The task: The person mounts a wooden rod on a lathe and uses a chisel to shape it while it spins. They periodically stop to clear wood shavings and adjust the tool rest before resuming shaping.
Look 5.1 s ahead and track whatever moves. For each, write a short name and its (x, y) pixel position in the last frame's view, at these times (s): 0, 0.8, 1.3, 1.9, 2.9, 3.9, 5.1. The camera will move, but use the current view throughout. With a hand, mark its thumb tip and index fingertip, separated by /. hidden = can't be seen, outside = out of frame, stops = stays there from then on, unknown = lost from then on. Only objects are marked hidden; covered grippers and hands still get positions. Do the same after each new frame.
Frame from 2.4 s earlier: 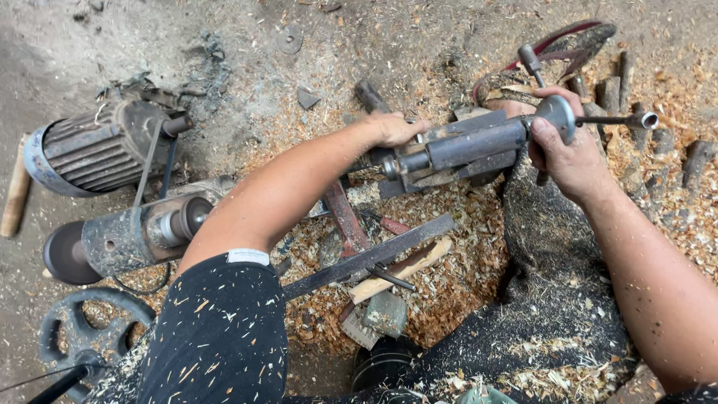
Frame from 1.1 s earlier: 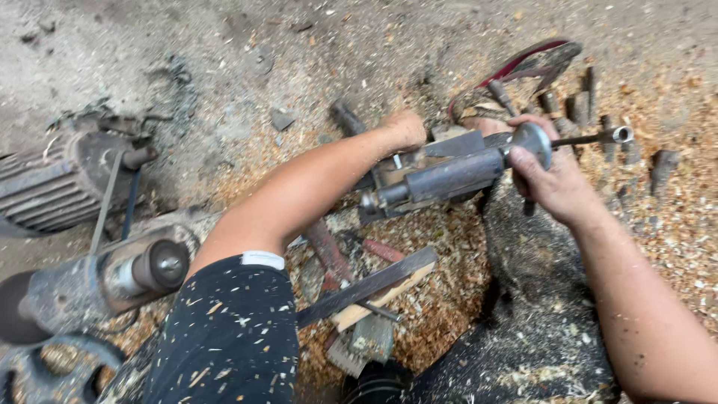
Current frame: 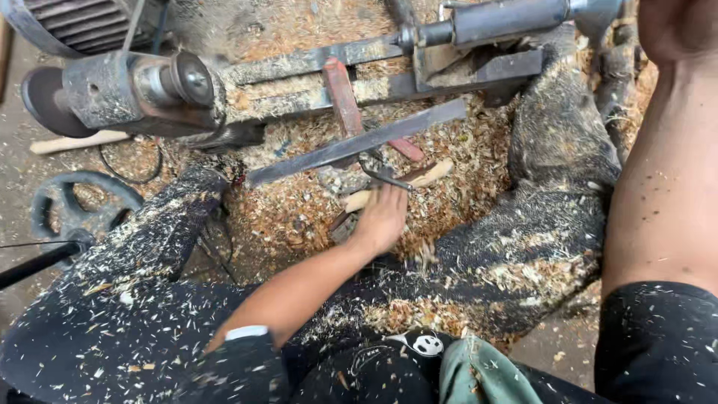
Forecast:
wooden rod with bark patches: (399, 185) (348, 132) (341, 78) (361, 84) (359, 76) (362, 72) (349, 68)
tailstock crank wheel with handles: hidden (648, 13) (653, 3) (668, 10) (671, 9) (674, 4) (643, 23)
left hand: (394, 214)/(399, 193) (353, 149)/(354, 109) (336, 72)/(337, 57) (335, 67)/(338, 69) (351, 59)/(336, 65) (356, 60)/(341, 68) (322, 59)/(329, 54)

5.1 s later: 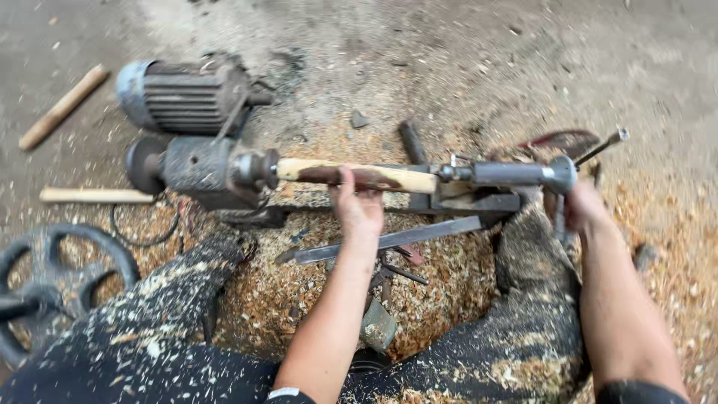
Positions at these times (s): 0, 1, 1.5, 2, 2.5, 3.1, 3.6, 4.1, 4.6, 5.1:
wooden rod with bark patches: (357, 176) (356, 173) (351, 173) (352, 174) (354, 160) (340, 179) (347, 174) (343, 172) (349, 168) (364, 173)
tailstock crank wheel with handles: (561, 175) (563, 180) (535, 176) (573, 172) (583, 171) (561, 183) (546, 171) (557, 177) (553, 171) (565, 182)
left hand: (341, 168)/(340, 164) (319, 168)/(324, 160) (317, 167)/(323, 161) (320, 169)/(319, 163) (317, 172)/(321, 167) (312, 172)/(316, 167) (315, 171)/(318, 166) (311, 171)/(318, 167) (319, 172)/(326, 167) (341, 167)/(352, 161)
right hand: (547, 186)/(537, 179) (570, 194)/(552, 196) (554, 196)/(540, 188) (615, 157)/(592, 137) (643, 150)/(601, 139) (624, 163)/(583, 145) (595, 168)/(565, 168) (611, 168)/(570, 155) (613, 157)/(589, 141) (627, 160)/(591, 148)

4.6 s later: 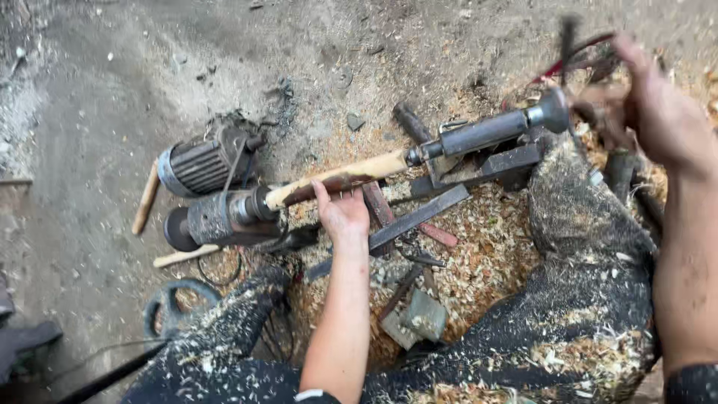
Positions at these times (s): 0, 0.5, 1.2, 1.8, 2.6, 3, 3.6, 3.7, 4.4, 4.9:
tailstock crank wheel with handles: (553, 110) (567, 119) (528, 105) (534, 81) (548, 87) (534, 76) (544, 103) (544, 105) (511, 137) (434, 193)
red-handled locking lever: (438, 235) (438, 235) hidden hidden hidden hidden hidden hidden hidden (403, 246)
left hand: (314, 191)/(328, 181) (328, 181)/(345, 170) (520, 126)/(514, 114) (518, 114)/(513, 108) (532, 115)/(523, 102) (538, 125)/(523, 111) (526, 134)/(516, 110) (527, 130)/(517, 115) (547, 132)/(541, 107) (396, 252)/(372, 244)
right hand: (619, 70)/(592, 58) (636, 67)/(596, 66) (571, 107)/(577, 88) (572, 132)/(564, 156) (559, 98)/(541, 118) (585, 107)/(593, 101) (486, 66)/(493, 78) (501, 77)/(501, 101) (602, 150)/(595, 177) (418, 258)/(427, 247)

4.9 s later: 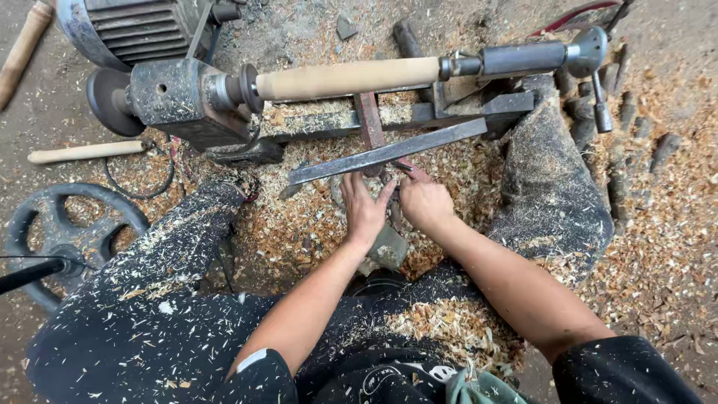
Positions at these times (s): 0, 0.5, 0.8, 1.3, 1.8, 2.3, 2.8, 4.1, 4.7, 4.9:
metal tool rest bar: (387, 151) (399, 129) (397, 123) (397, 129) (406, 123) (396, 124) stops
red-handled locking lever: (415, 174) (402, 178) (400, 173) (405, 177) (433, 185) (434, 191) stops
flat chisel with reddish-brown handle: hidden (385, 232) (385, 232) (385, 232) (385, 232) (386, 223) (437, 200) (385, 183) (359, 185) (349, 190)
left hand: (389, 186)/(364, 174) (397, 145)/(381, 158) (396, 140)/(382, 146) (396, 142)/(383, 152) (380, 152)/(351, 132) (369, 210)/(351, 223) (428, 160)/(447, 182) (379, 134)/(394, 157) (362, 147)/(375, 162) (352, 145)/(366, 162)
right hand: (406, 198)/(414, 190) (397, 182)/(411, 178) (395, 178)/(408, 174) (400, 175)/(405, 169) (407, 195)/(418, 201) (389, 207)/(387, 208) (442, 173)/(424, 192) (392, 151)/(374, 155) (363, 156)/(349, 162) (357, 161)/(345, 161)

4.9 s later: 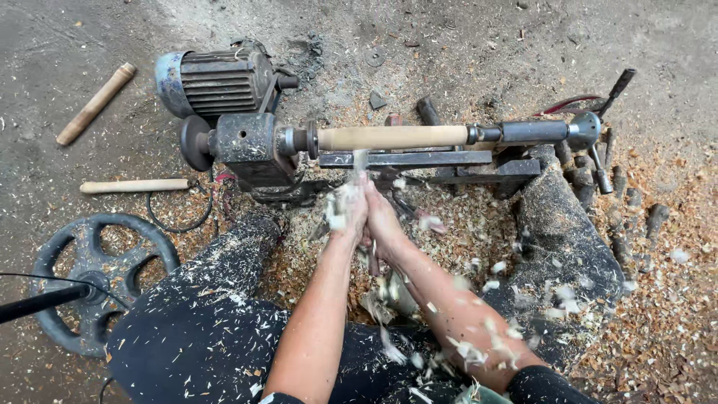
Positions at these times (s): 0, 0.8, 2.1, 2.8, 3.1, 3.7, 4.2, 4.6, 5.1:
flat chisel with reddish-brown handle: (367, 213) (339, 209) (325, 213) (331, 218) (338, 215) (363, 213) (394, 205) (410, 204) (432, 204)
left hand: (363, 176)/(373, 192) (337, 168)/(347, 175) (330, 170)/(339, 180) (335, 166)/(343, 174) (340, 173)/(350, 179) (366, 172)/(372, 186) (386, 163)/(397, 182) (411, 176)/(416, 183) (425, 165)/(432, 188)
right hand: (372, 189)/(357, 191) (341, 176)/(324, 188) (334, 180)/(317, 187) (339, 178)/(319, 186) (343, 178)/(325, 186) (366, 183)/(351, 190) (401, 171)/(386, 176) (419, 178)/(403, 191) (439, 179)/(421, 193)

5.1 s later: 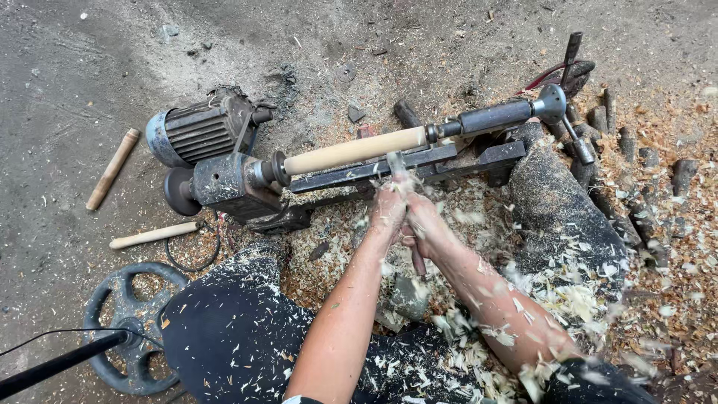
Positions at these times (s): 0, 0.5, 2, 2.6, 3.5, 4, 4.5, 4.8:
flat chisel with reddish-brown handle: (407, 213) (430, 211) (408, 210) (396, 219) (419, 213) (371, 229) (339, 232) (339, 232)
small pointed turning tool: (319, 250) (319, 250) (319, 250) (319, 250) (319, 250) (319, 250) (319, 250) (303, 236)
left hand: (399, 174)/(413, 194) (417, 172)/(423, 191) (394, 188)/(407, 199) (380, 184)/(389, 196) (407, 178)/(416, 189) (339, 231)/(340, 236) (336, 282)/(318, 281) (343, 272)/(325, 275)
right hand: (410, 187)/(397, 203) (427, 182)/(415, 200) (407, 192)/(396, 206) (394, 198)/(383, 208) (410, 185)/(399, 191) (370, 227)/(376, 232) (394, 243)/(400, 239) (394, 248)/(406, 236)

